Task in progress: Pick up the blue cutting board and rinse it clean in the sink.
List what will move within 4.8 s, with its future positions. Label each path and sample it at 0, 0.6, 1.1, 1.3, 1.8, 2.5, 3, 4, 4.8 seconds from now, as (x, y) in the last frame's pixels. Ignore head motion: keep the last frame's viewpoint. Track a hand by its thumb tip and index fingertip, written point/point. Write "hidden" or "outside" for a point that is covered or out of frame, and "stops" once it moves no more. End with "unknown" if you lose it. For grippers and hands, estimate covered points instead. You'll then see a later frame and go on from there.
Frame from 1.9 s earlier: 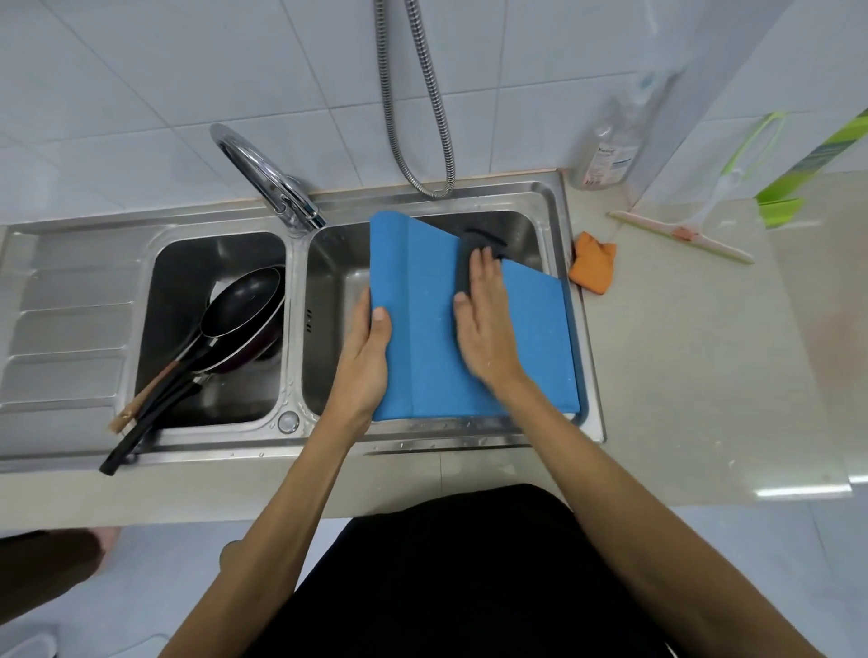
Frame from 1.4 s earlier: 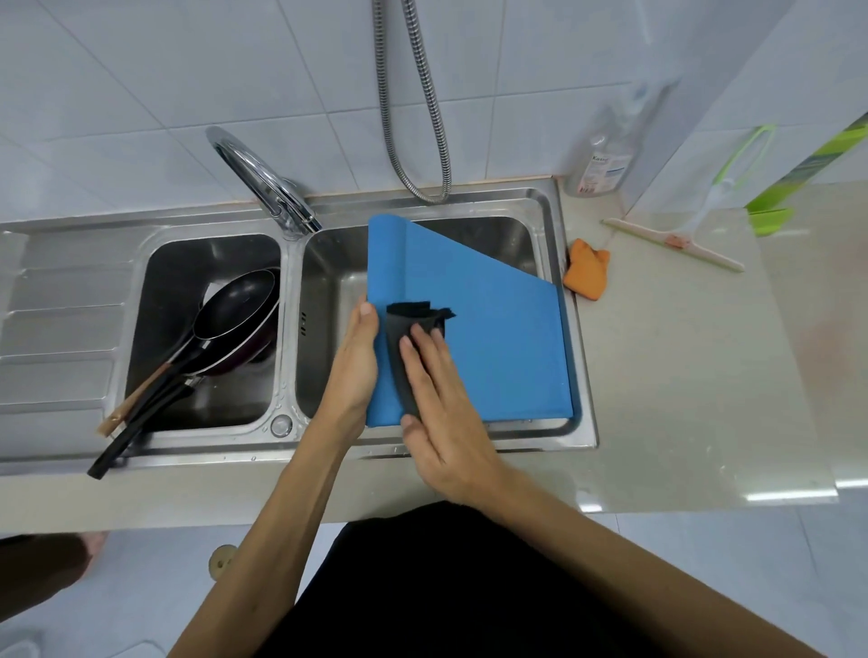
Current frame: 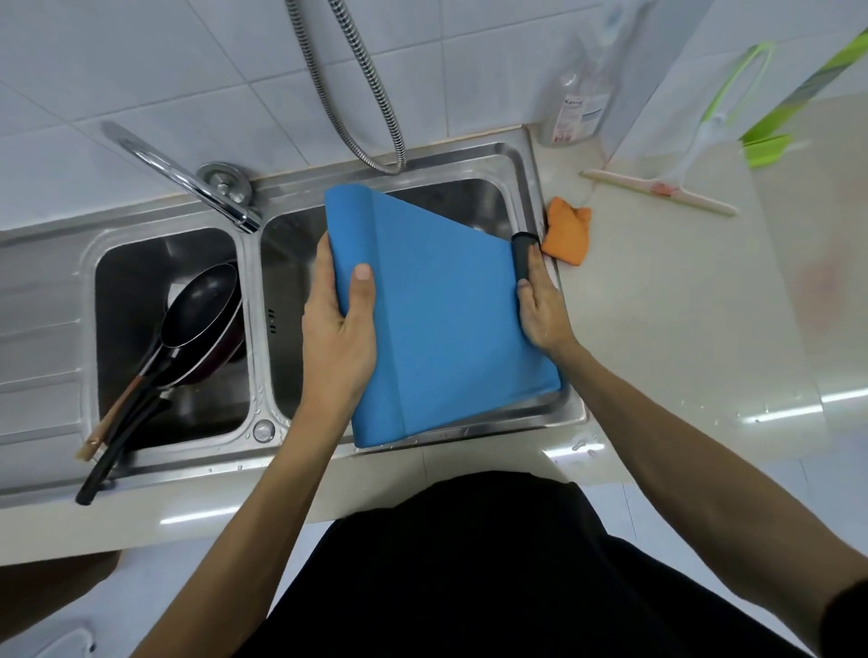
blue cutting board: (437, 319) (445, 327) (447, 323) (448, 322) (442, 327) (457, 319) (446, 323) (468, 319) (451, 315)
dark grey cloth: (523, 258) (482, 360) (510, 353) (413, 355) (520, 348) (394, 321) (518, 260) (469, 393) (541, 371)
left hand: (360, 262)/(339, 226) (359, 268)/(346, 237) (372, 261)/(363, 229) (372, 263)/(367, 232) (363, 267)/(358, 231) (330, 246)/(381, 233) (390, 281)/(371, 238) (416, 265)/(357, 204) (385, 273)/(349, 221)
right hand: (521, 279)/(531, 251) (478, 390)/(493, 341) (517, 376)/(524, 341) (400, 394)/(424, 327) (532, 368)/(536, 337) (399, 338)/(407, 281) (523, 262)/(526, 244) (450, 440)/(485, 367) (541, 412)/(546, 359)

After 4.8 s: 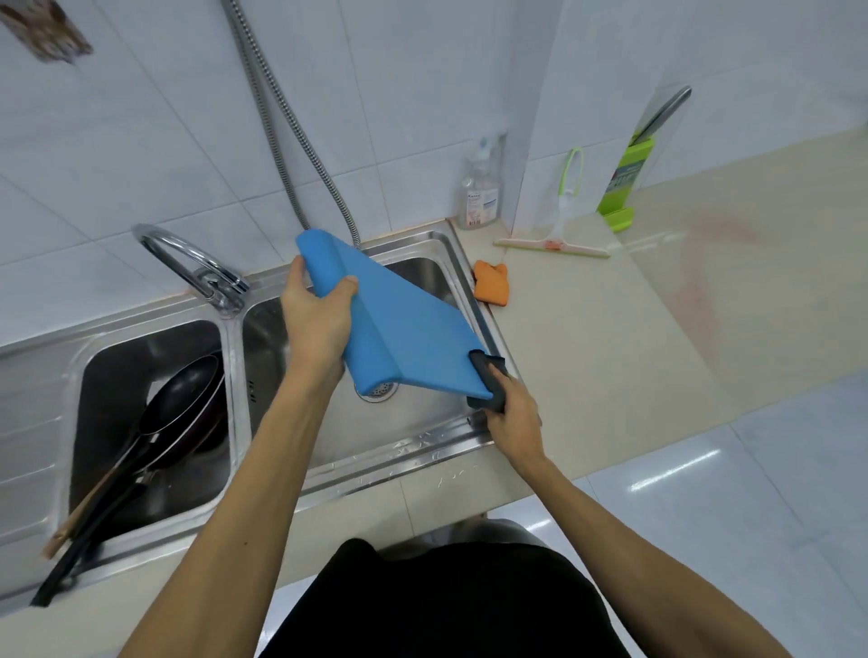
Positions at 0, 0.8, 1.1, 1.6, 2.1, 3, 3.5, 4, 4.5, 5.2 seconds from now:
blue cutting board: (403, 326) (409, 351) (412, 362) (396, 390) (394, 363) (403, 333) (400, 327) (397, 328) (406, 318) (405, 319)
dark grey cloth: (487, 379) (522, 260) (495, 276) (464, 348) (453, 334) (337, 295) (358, 367) (423, 355) (368, 349) (370, 350)
left hand: (348, 281)/(320, 251) (259, 362)/(301, 364) (286, 365)/(322, 378) (298, 377)/(331, 400) (306, 340)/(337, 363) (321, 290)/(316, 285) (314, 296)/(333, 284) (320, 297)/(323, 285) (329, 287)/(322, 272) (333, 289)/(331, 270)
right hand: (495, 414)/(489, 368) (514, 283)/(494, 271) (494, 295)/(480, 275) (482, 374)/(465, 327) (448, 341)/(457, 318) (334, 299)/(328, 278) (353, 392)/(350, 340) (424, 366)/(431, 335) (362, 368)/(366, 328) (375, 363)/(376, 327)

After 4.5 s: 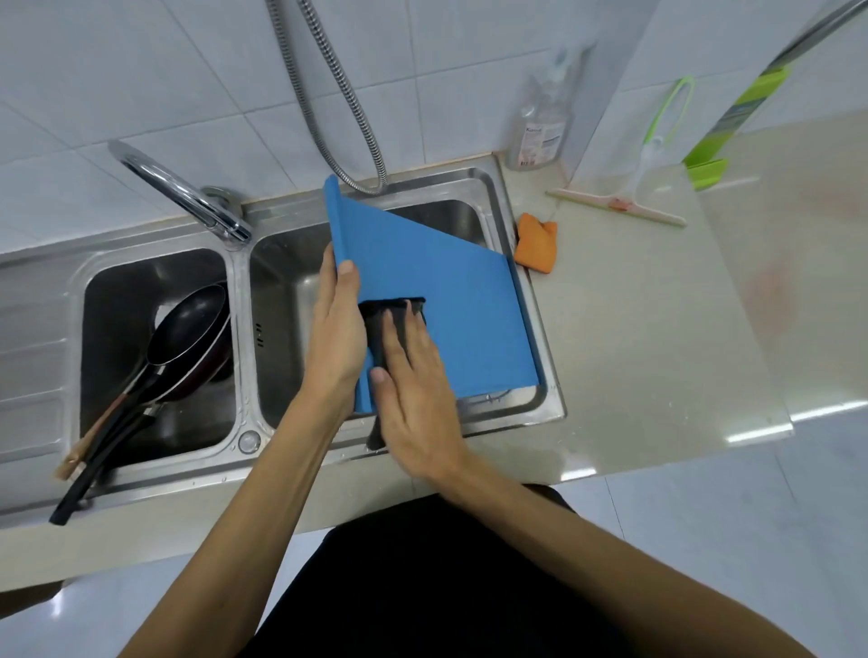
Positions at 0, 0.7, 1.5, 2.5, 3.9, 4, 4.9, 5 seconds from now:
dark grey cloth: (385, 339) (388, 342) (362, 336) (354, 305) (353, 269) (397, 262) (432, 361) (381, 361)
left hand: (343, 262)/(336, 235) (347, 267)/(347, 236) (326, 268)/(349, 248) (331, 264)/(360, 250) (328, 275)/(342, 257) (326, 276)/(343, 260) (340, 263)/(360, 254) (344, 264)/(361, 252)
right hand: (376, 365)/(385, 311) (393, 363)/(397, 311) (365, 350)/(366, 297) (359, 319)/(364, 271) (365, 293)/(363, 250) (405, 282)/(404, 249) (431, 372)/(438, 321) (379, 385)/(385, 327)

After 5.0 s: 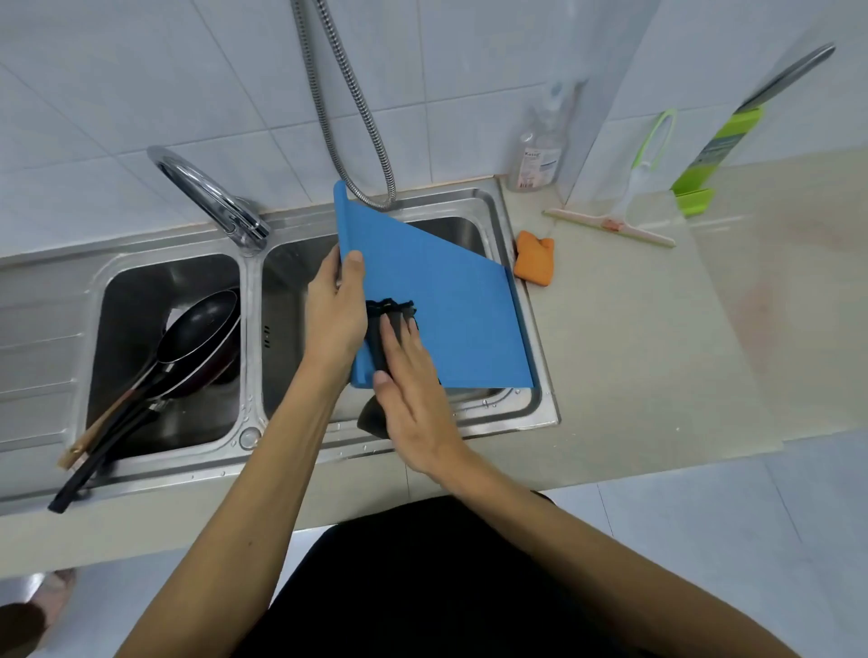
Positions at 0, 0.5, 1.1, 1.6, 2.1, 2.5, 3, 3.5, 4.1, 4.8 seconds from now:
blue cutting board: (431, 301) (411, 324) (402, 311) (416, 244) (406, 249) (423, 246) (469, 242) (369, 185) (453, 179) (373, 277)
dark grey cloth: (384, 346) (455, 316) (493, 254) (318, 287) (615, 201) (594, 41) (323, 139) (561, 126) (423, 282) (494, 416)
left hand: (354, 255)/(370, 247) (315, 284)/(348, 311) (242, 308)/(297, 320) (228, 247)/(282, 246) (212, 239)/(268, 248) (223, 248)/(281, 251) (280, 232)/(322, 269) (176, 206)/(243, 214) (257, 178)/(322, 201) (227, 280)/(276, 301)
right hand: (380, 368)/(389, 316) (449, 316)/(463, 293) (482, 282)/(498, 234) (312, 336)/(295, 273) (595, 228)/(639, 181) (595, 68)/(623, 5) (338, 172)/(296, 111) (584, 149)/(586, 98) (432, 318)/(403, 280) (522, 442)/(487, 404)

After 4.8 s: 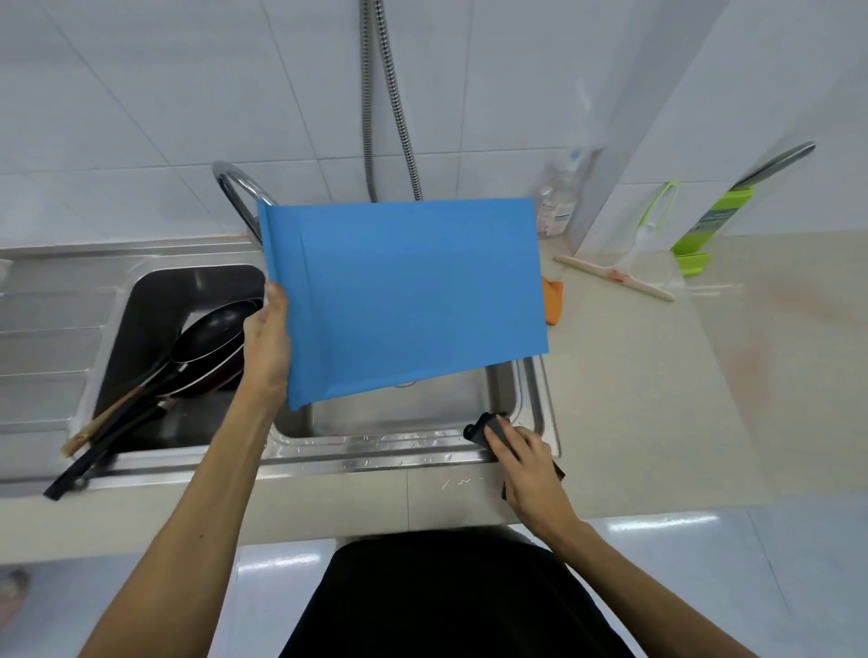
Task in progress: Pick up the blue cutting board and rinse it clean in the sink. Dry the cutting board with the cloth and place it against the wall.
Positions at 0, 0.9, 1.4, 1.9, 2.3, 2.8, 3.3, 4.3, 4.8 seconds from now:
blue cutting board: (407, 294) (434, 337) (631, 389) outside outside outside outside outside outside
dark grey cloth: (499, 441) (491, 465) stops
left hand: (278, 282)/(317, 306) (271, 308)/(319, 329) (514, 322)/(546, 349) outside outside outside outside outside/(845, 212) (857, 212)/(851, 197)
right hand: (524, 470)/(493, 429) (615, 370)/(639, 351) (864, 486)/(829, 470) outside outside outside outside outside outside

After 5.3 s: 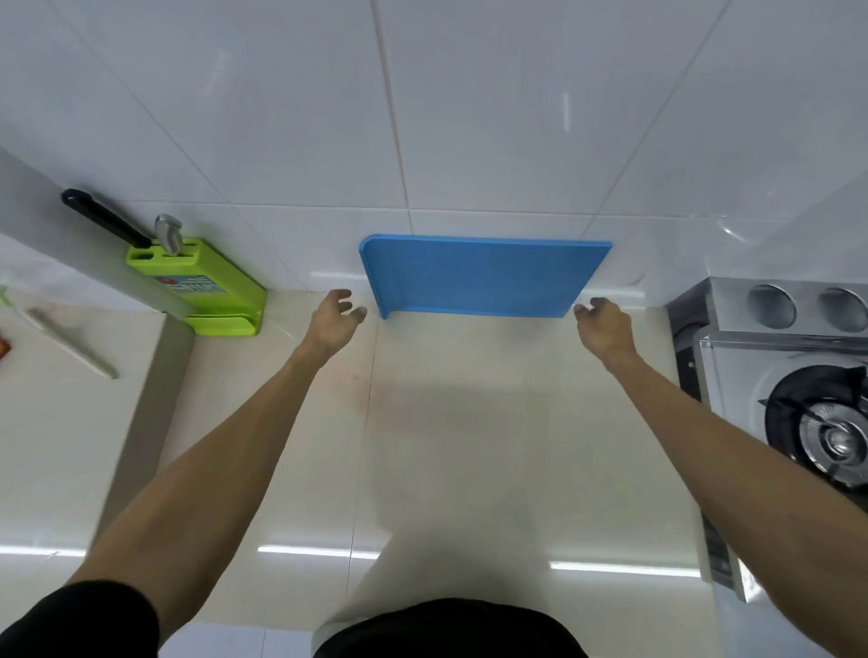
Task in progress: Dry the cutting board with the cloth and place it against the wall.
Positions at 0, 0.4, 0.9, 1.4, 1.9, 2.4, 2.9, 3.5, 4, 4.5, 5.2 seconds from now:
left hand: (363, 307)/(348, 295) (332, 439)/(315, 412) (133, 645)/(109, 592) outside outside outside outside outside outside outside outside
right hand: (582, 305)/(593, 306) (509, 399)/(519, 384) (270, 551)/(293, 502) outside/(17, 603) outside outside outside outside outside outside outside

